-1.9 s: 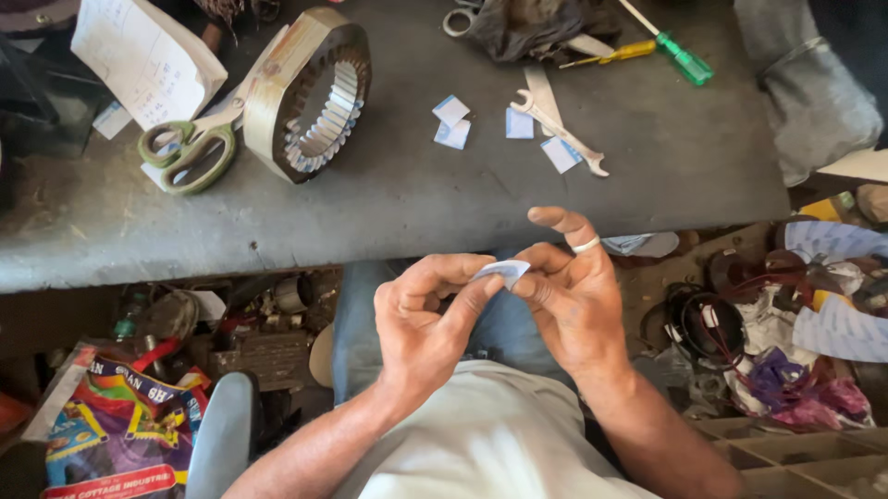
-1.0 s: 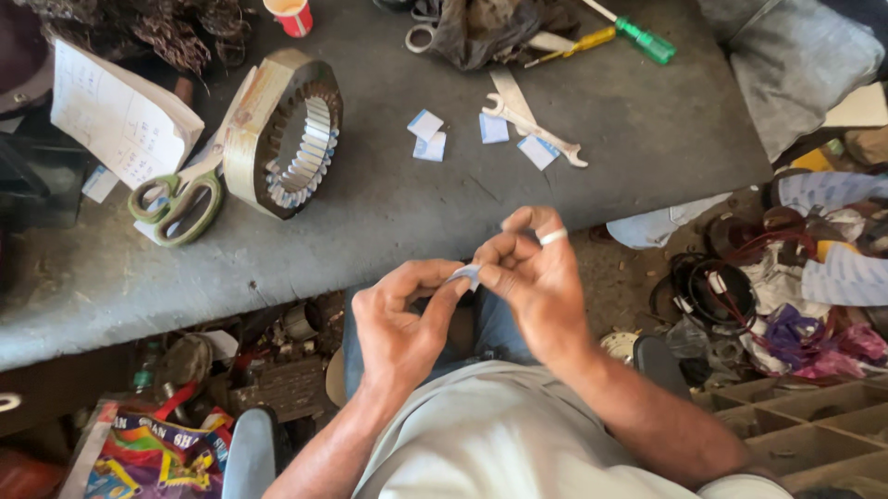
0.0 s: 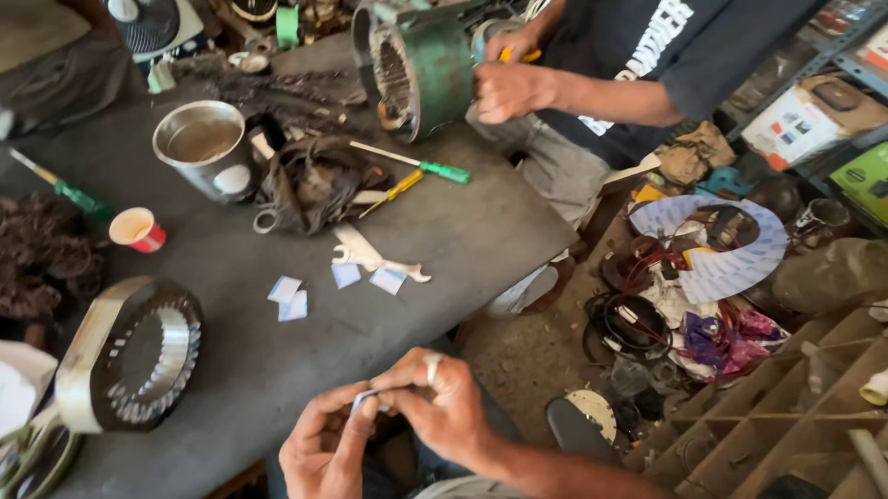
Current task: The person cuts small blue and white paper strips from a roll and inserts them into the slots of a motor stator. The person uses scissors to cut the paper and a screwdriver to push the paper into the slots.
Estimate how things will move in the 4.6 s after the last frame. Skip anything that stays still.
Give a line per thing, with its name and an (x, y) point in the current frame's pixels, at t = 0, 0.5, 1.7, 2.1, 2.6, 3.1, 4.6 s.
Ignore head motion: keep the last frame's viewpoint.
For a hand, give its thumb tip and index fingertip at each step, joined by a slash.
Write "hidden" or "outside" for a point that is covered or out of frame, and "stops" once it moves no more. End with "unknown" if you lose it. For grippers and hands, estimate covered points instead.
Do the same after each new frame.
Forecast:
small blue and white paper piece: (365, 398) (360, 409) (354, 393) (350, 409) (350, 413) (357, 398) (301, 265)
left hand: (370, 406)/(363, 391) (353, 414)/(345, 406) (354, 404)/(348, 393) (354, 413)/(352, 407) (358, 416)/(356, 410) (357, 406)/(353, 396) (300, 311)/(291, 299)
right hand: (380, 394)/(375, 385) (380, 405)/(377, 407) (386, 390)/(380, 333) (374, 402)/(375, 354) (376, 403)/(379, 355) (385, 396)/(386, 353) (393, 278)/(388, 264)

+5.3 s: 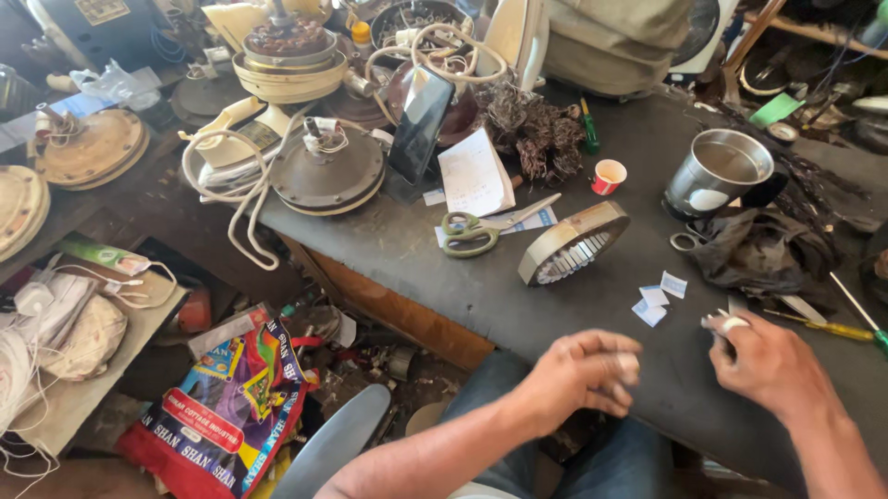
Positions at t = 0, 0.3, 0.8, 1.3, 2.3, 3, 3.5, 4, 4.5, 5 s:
small blue and white paper piece: (661, 372) (642, 388) (640, 424) (655, 440) (664, 444) (662, 443) (662, 426) (641, 408) (643, 413) (652, 443)
left hand: (625, 364)/(631, 354) (637, 391)/(644, 384) (639, 425)/(644, 409) (638, 435)/(639, 419) (645, 442)/(646, 428) (638, 441)/(637, 429) (647, 426)/(643, 415) (643, 414)/(641, 386) (645, 418)/(647, 392) (651, 442)/(655, 417)
right hand: (713, 342)/(710, 324) (662, 415)/(657, 401) (661, 447)/(667, 430) (654, 447)/(655, 441) (671, 465)/(705, 420) (669, 453)/(715, 430) (665, 446)/(702, 426) (624, 483)/(625, 461) (605, 486)/(624, 439) (676, 470)/(668, 461)

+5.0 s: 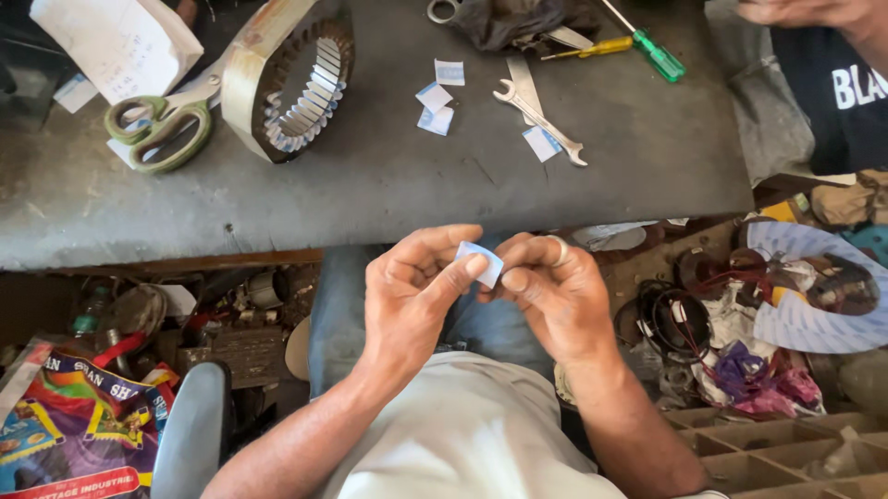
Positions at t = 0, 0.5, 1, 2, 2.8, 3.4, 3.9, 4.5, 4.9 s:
small blue and white paper piece: (480, 263) (501, 275) (494, 255) (503, 261) (490, 233) (414, 192) (466, 197) stops
steel open-ended wrench: (540, 121) (540, 121) (540, 121) (540, 121) (540, 121) (533, 123) (597, 165) (598, 167) (604, 162)
left hand: (480, 263)/(477, 233) (483, 273)/(481, 263) (481, 258)/(475, 238) (496, 265)/(488, 254) (483, 241)/(476, 229) (415, 216)/(417, 196) (463, 218)/(470, 198) stops
right hand: (510, 274)/(502, 269) (508, 278)/(510, 271) (520, 275)/(528, 229) (523, 263)/(554, 228) (502, 247)/(531, 211) (533, 130)/(522, 86) (570, 157)/(564, 133) (570, 175)/(548, 150) (574, 164)/(541, 149)

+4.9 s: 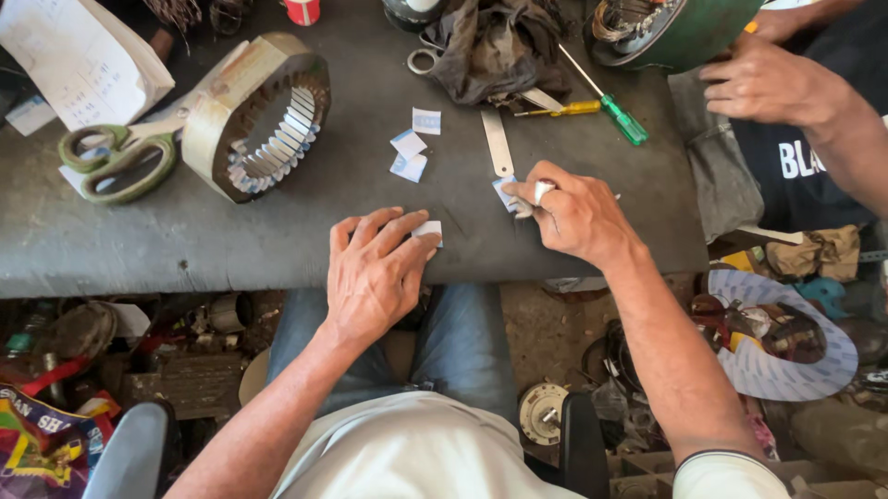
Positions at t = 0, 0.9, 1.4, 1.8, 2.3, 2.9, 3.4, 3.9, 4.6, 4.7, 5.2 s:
small blue and white paper piece: (426, 122) (426, 122) (426, 122) (426, 122) (426, 122) (426, 122) (426, 122) (426, 122) (432, 115) (433, 114) (442, 214)
small blue and white paper piece: (429, 233) (440, 234) (443, 235) (442, 233) (461, 234) (447, 227) (454, 230) (464, 177) stops
steel open-ended wrench: (565, 204) (506, 224) (504, 230) (534, 229) (574, 205) (513, 226) (511, 236) (532, 222) (555, 206) (551, 203) (559, 208)
left hand: (427, 254)/(432, 239) (451, 284)/(449, 244) (453, 283)/(445, 246) (446, 257)/(442, 244) (432, 243)/(459, 228) (450, 272)/(456, 237) (442, 263)/(445, 238) (457, 214)/(457, 195) (435, 118)/(427, 103) (435, 124)/(412, 91) (430, 230)/(434, 227)
right hand: (537, 204)/(506, 189) (464, 231)/(453, 207) (465, 235)/(449, 213) (497, 226)/(492, 204) (543, 198)/(549, 172) (469, 224)/(464, 203) (473, 238)/(462, 219) (508, 213)/(508, 196) (533, 202)/(545, 179) (529, 194)/(540, 169) (534, 194)/(547, 167)

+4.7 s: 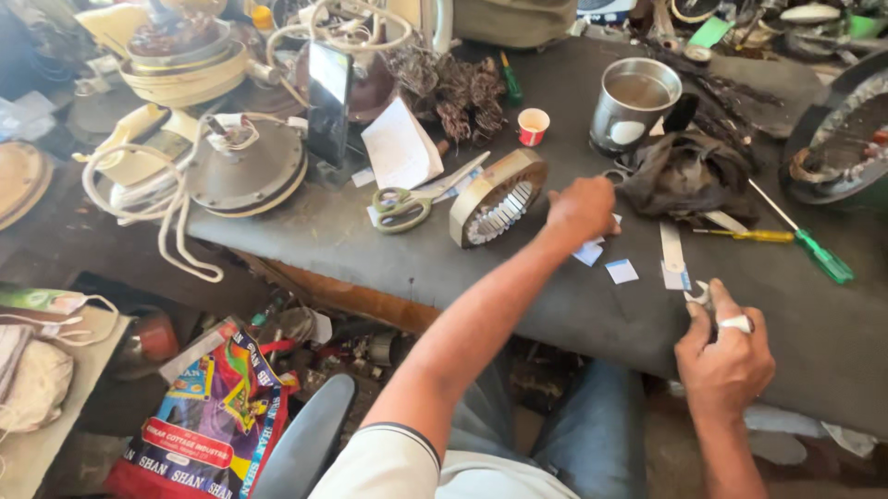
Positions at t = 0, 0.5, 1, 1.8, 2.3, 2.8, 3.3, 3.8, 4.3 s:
small blue and white paper piece: (613, 223) (608, 295) (605, 305) (613, 304) (621, 309) (616, 304) (617, 301) (633, 297) (642, 259)
steel open-ended wrench: (719, 315) (726, 320) (669, 325) (667, 338) (736, 324) (680, 325) (674, 322) (699, 338) (717, 343)
left hand: (613, 230)/(599, 202) (592, 306)/(596, 303) (598, 336)/(614, 314) (593, 320)/(601, 309) (600, 313)/(625, 300) (592, 327)/(621, 317) (602, 331)/(617, 314) (615, 311)/(621, 306) (611, 244)/(614, 226)
right hand: (697, 303)/(712, 283) (701, 302)/(719, 279) (628, 310)/(624, 288) (625, 325)/(622, 303) (706, 311)/(718, 286) (638, 314)/(636, 287) (635, 314)/(627, 288) (667, 326)/(676, 300) (687, 324)/(704, 299)

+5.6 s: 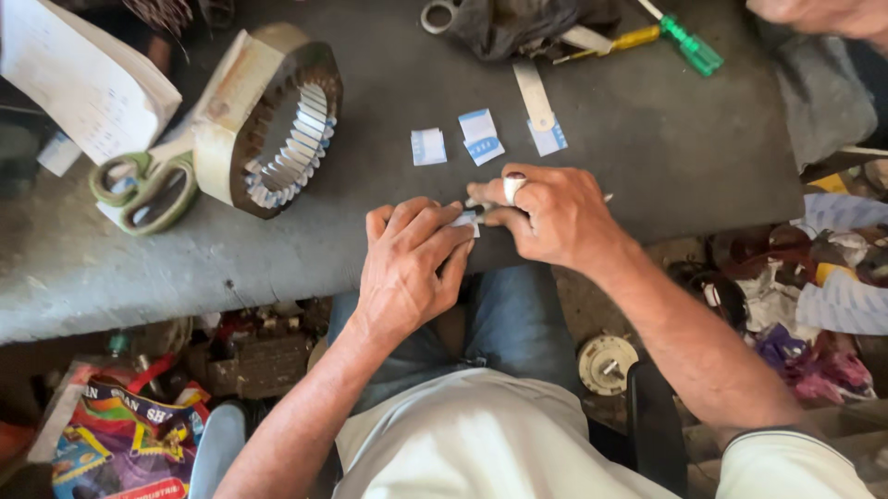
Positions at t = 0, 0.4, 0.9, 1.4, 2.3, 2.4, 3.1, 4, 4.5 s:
small blue and white paper piece: (468, 223) (469, 197) (498, 215) (477, 204) (482, 205) (482, 199) (475, 102) stops
small blue and white paper piece: (429, 147) (429, 147) (429, 147) (429, 147) (429, 147) (429, 147) (427, 136) (452, 220) (448, 208)
steel open-ended wrench: (537, 207) (573, 192) (614, 175) (555, 190) (556, 209) (572, 207) (603, 182) (586, 149) (526, 195)
left hand: (464, 243)/(466, 226) (487, 217)/(460, 210) (481, 233)/(494, 210) (469, 238)/(492, 214) (472, 235)/(474, 220) (477, 218)/(478, 207) (423, 142)/(424, 114) (450, 235)/(460, 221) (458, 239)/(459, 215)
right hand: (487, 210)/(470, 185) (537, 188)/(532, 160) (578, 165)/(588, 131) (509, 199)/(498, 167) (513, 219)/(503, 202) (527, 206)/(521, 182) (575, 171)/(584, 139) (527, 143)/(542, 108) (477, 196)/(461, 170)

